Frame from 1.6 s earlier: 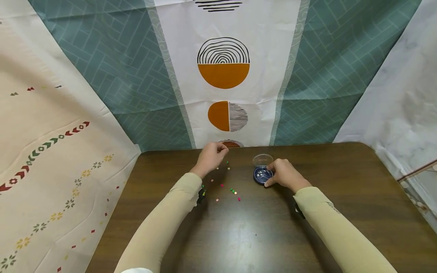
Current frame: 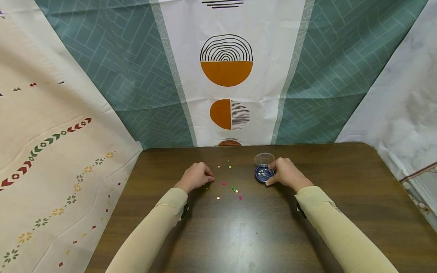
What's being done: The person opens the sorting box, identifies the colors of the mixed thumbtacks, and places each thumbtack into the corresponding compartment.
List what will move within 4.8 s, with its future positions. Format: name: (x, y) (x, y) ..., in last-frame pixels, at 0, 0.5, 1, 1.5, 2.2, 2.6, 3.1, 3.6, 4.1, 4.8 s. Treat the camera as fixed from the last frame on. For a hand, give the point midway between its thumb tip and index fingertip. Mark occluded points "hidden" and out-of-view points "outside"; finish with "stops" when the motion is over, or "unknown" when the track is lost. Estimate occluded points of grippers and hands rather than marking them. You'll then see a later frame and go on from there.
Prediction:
light pink thumbtack: (214, 178) (213, 178) (212, 178) (218, 170) (245, 156) (260, 161) (267, 168) hidden hidden hidden
left hand: (212, 180) (211, 180) (209, 178) (215, 172) (242, 158) (258, 164) (264, 170) (264, 171) (254, 163) (213, 160)

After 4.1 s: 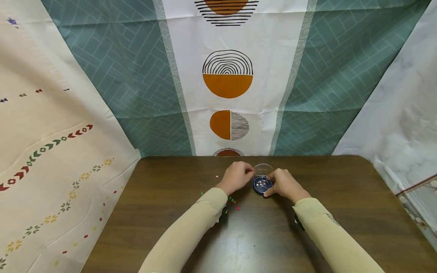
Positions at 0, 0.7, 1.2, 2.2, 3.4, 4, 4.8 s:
light pink thumbtack: (217, 176) (217, 176) (217, 176) hidden hidden hidden (229, 166)
left hand: (253, 172) (212, 169) (215, 177) (212, 179) (212, 180) (208, 180) (227, 167)

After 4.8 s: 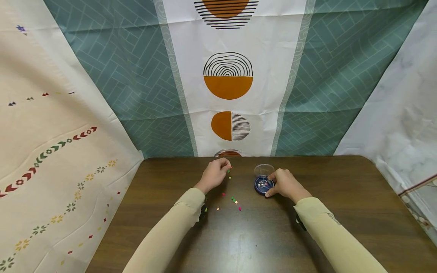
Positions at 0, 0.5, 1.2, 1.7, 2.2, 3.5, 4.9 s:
light pink thumbtack: (231, 167) (247, 169) (266, 178) hidden hidden hidden hidden
left hand: (228, 167) (245, 170) (263, 178) (264, 179) (256, 172) (219, 196) (221, 196)

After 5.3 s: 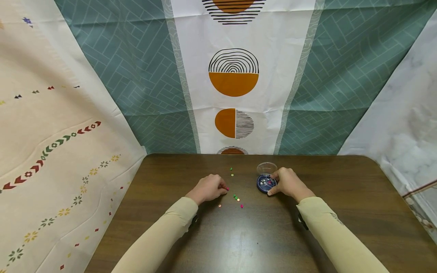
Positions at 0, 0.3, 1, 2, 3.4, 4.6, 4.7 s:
magenta thumbtack: (227, 189) (229, 188) (230, 187) (240, 170) (269, 177) (268, 181) (268, 181)
left hand: (225, 193) (227, 192) (227, 189) (238, 171) (265, 178) (258, 172) (252, 169)

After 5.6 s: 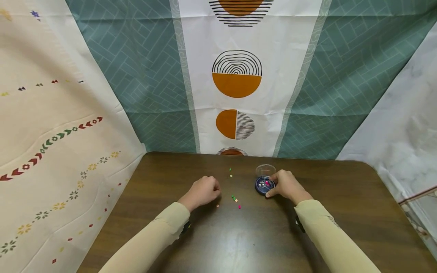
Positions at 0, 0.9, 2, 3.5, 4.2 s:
peach-pink thumbtack: (218, 206) (218, 205) (222, 198) (259, 170) (269, 179)
left hand: (218, 194) (214, 206) (218, 198) (258, 171) (266, 178)

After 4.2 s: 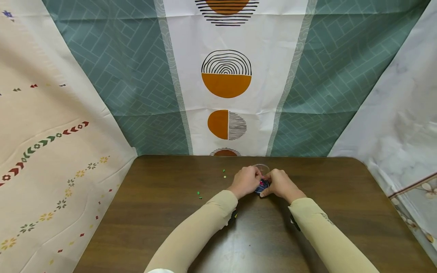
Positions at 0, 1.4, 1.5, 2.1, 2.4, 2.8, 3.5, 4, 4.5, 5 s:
yellow thumbtack: (230, 202) (230, 202) (230, 202) (230, 202) (230, 201) (230, 201) (230, 201) (230, 193) (230, 186) (240, 173)
left hand: (259, 178) (235, 183) (233, 189) (227, 204) (227, 205) (228, 203) (227, 202) (222, 201) (228, 185) (238, 174)

